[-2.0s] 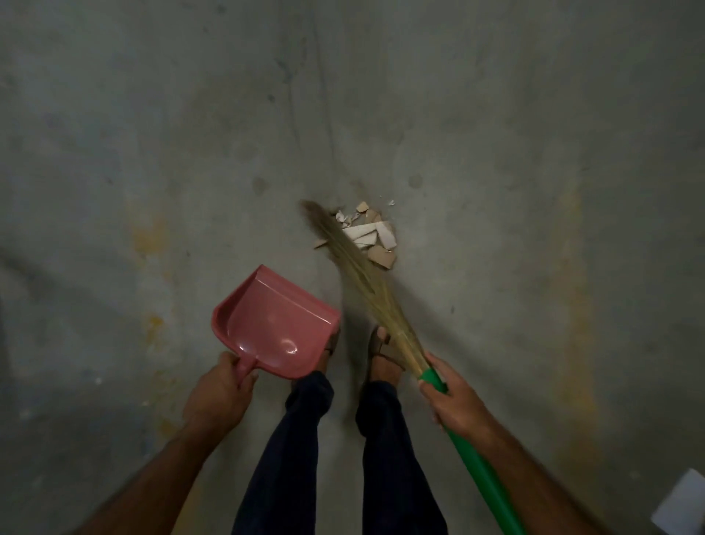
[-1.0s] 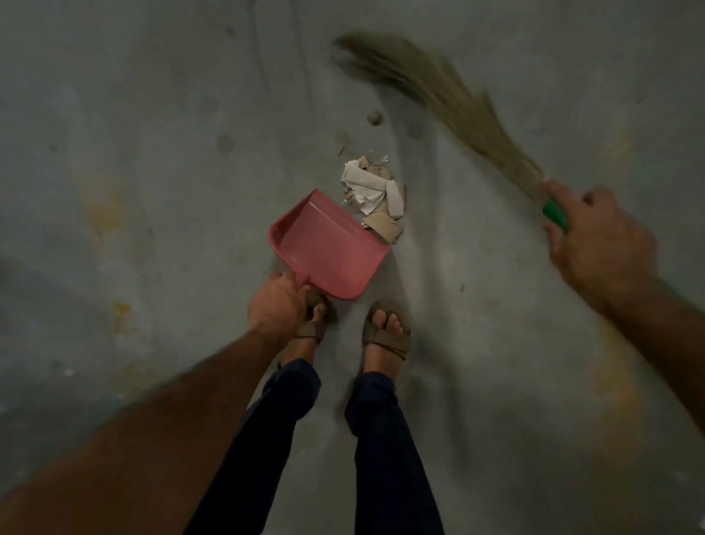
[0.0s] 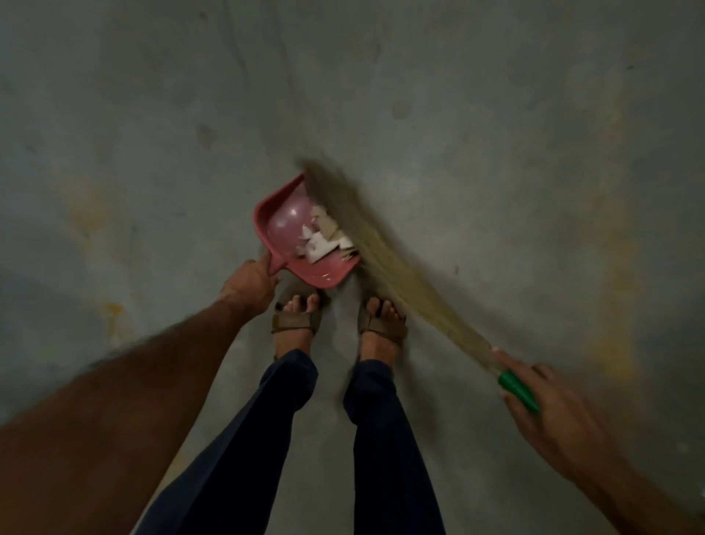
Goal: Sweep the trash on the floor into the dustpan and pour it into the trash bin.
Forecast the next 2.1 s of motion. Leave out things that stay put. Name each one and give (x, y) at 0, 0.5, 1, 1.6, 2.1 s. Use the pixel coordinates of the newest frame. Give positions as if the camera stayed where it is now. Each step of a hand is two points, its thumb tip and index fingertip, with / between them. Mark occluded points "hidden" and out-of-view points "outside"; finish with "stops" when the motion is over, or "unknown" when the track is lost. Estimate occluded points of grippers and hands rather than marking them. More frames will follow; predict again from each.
red plastic dustpan: (305, 233) (281, 244) (268, 258) (256, 302) (222, 287)
grass broom with green handle: (463, 334) (493, 300) (431, 352) (405, 419) (369, 276)
pile of cardboard and paper scraps: (325, 237) (296, 254) (292, 256) (294, 281) (259, 264)
left hand: (277, 276)/(269, 259) (250, 301)/(241, 285) (244, 305)/(235, 288) (232, 350)/(223, 325) (196, 341)/(185, 326)
right hand: (503, 394)/(498, 346) (512, 363)/(524, 314) (473, 417)/(472, 364) (427, 488)/(431, 438) (396, 315)/(398, 279)

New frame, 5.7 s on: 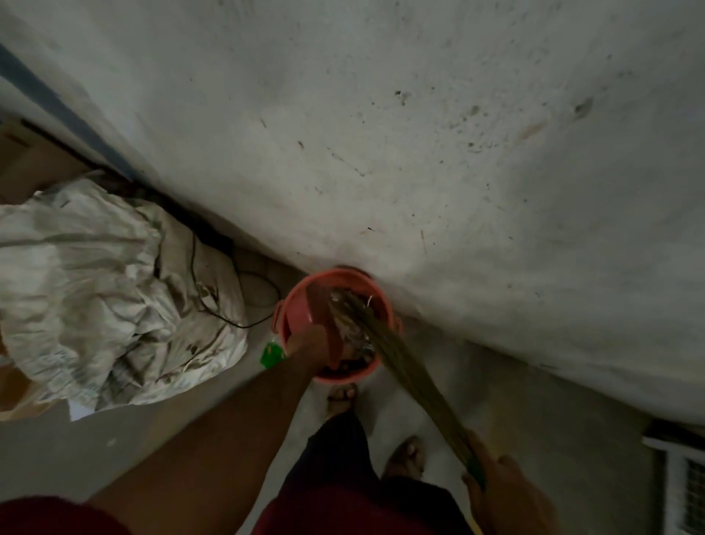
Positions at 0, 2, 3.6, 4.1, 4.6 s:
red plastic dustpan: (312, 318) (186, 478) hidden hidden (288, 340)
grass broom with green handle: (441, 415) (255, 480) hidden hidden (433, 493)
left hand: (335, 352)/(327, 347) (157, 517)/(161, 509) unknown
right hand: (453, 458)/(464, 411) (247, 509)/(266, 477) unknown

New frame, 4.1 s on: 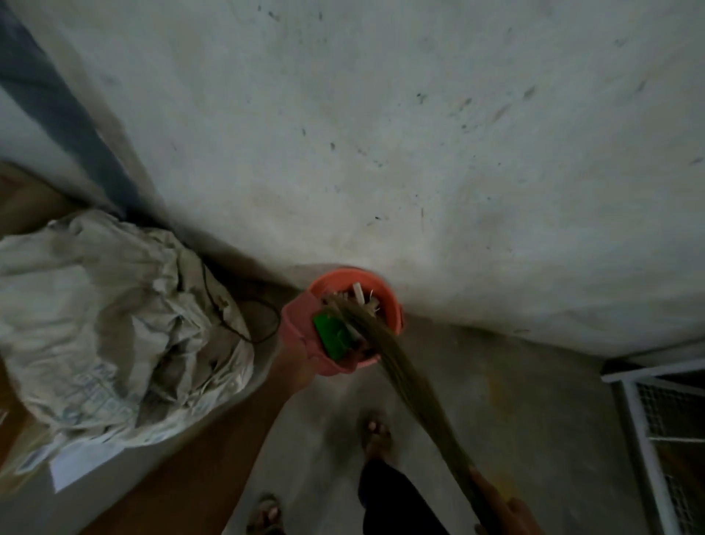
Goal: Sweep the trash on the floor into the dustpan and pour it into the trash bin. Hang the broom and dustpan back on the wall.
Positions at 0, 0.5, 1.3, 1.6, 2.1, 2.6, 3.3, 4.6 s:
red plastic dustpan: hidden (350, 291) (330, 317) (323, 320) (389, 366) outside hidden outside
grass broom with green handle: hidden (495, 366) (508, 382) (528, 391) outside outside hidden hidden

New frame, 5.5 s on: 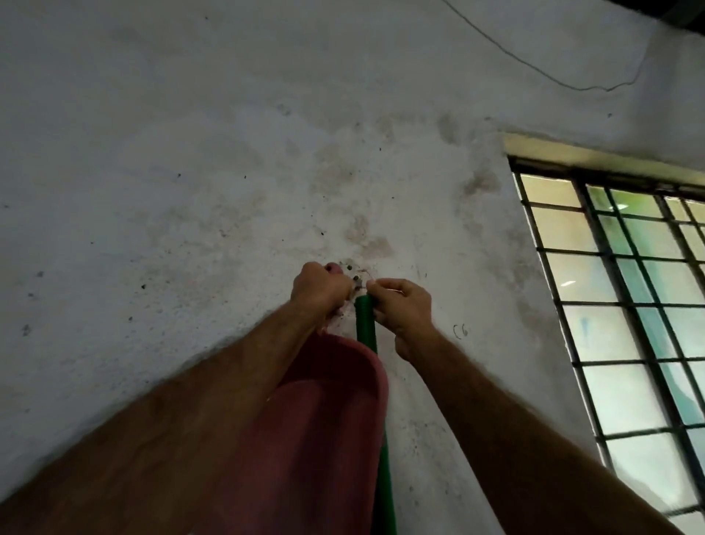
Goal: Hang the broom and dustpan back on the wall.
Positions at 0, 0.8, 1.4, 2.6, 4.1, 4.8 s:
red plastic dustpan: (308, 441) (313, 473) (397, 484) (390, 485) (367, 462) (338, 455)
grass broom with green handle: (383, 452) hidden hidden hidden (354, 339) (354, 339)
left hand: (349, 285)/(340, 285) (352, 286)/(346, 300) (347, 262)/(347, 267) (362, 286)/(358, 283) (363, 269)/(356, 278) (357, 279)/(355, 301)
right hand: (369, 286)/(372, 287) (305, 340)/(327, 357) (360, 305)/(367, 347) (362, 357)/(353, 345) (366, 281)/(364, 282) (369, 284)/(363, 288)

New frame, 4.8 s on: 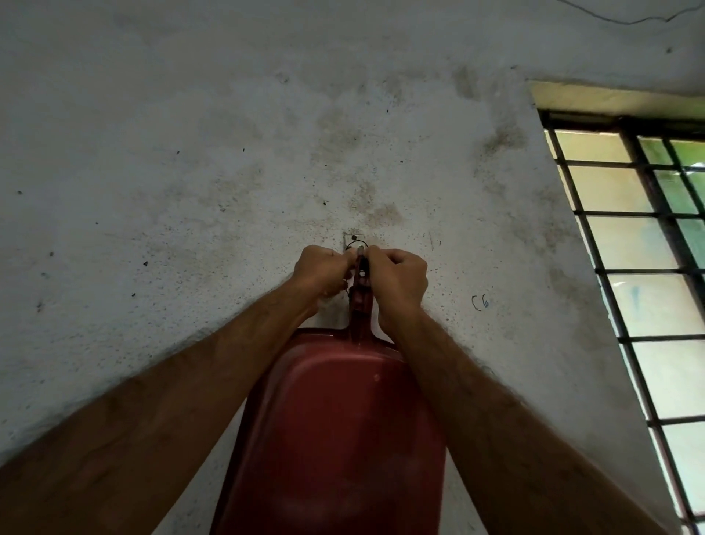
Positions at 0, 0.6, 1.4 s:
red plastic dustpan: (339, 430) (345, 448) (359, 461)
left hand: (358, 246)/(356, 270) (354, 273)/(344, 276) (352, 329)/(345, 308)
right hand: (370, 250)/(363, 254) (365, 258)/(371, 256) (348, 303)/(361, 280)

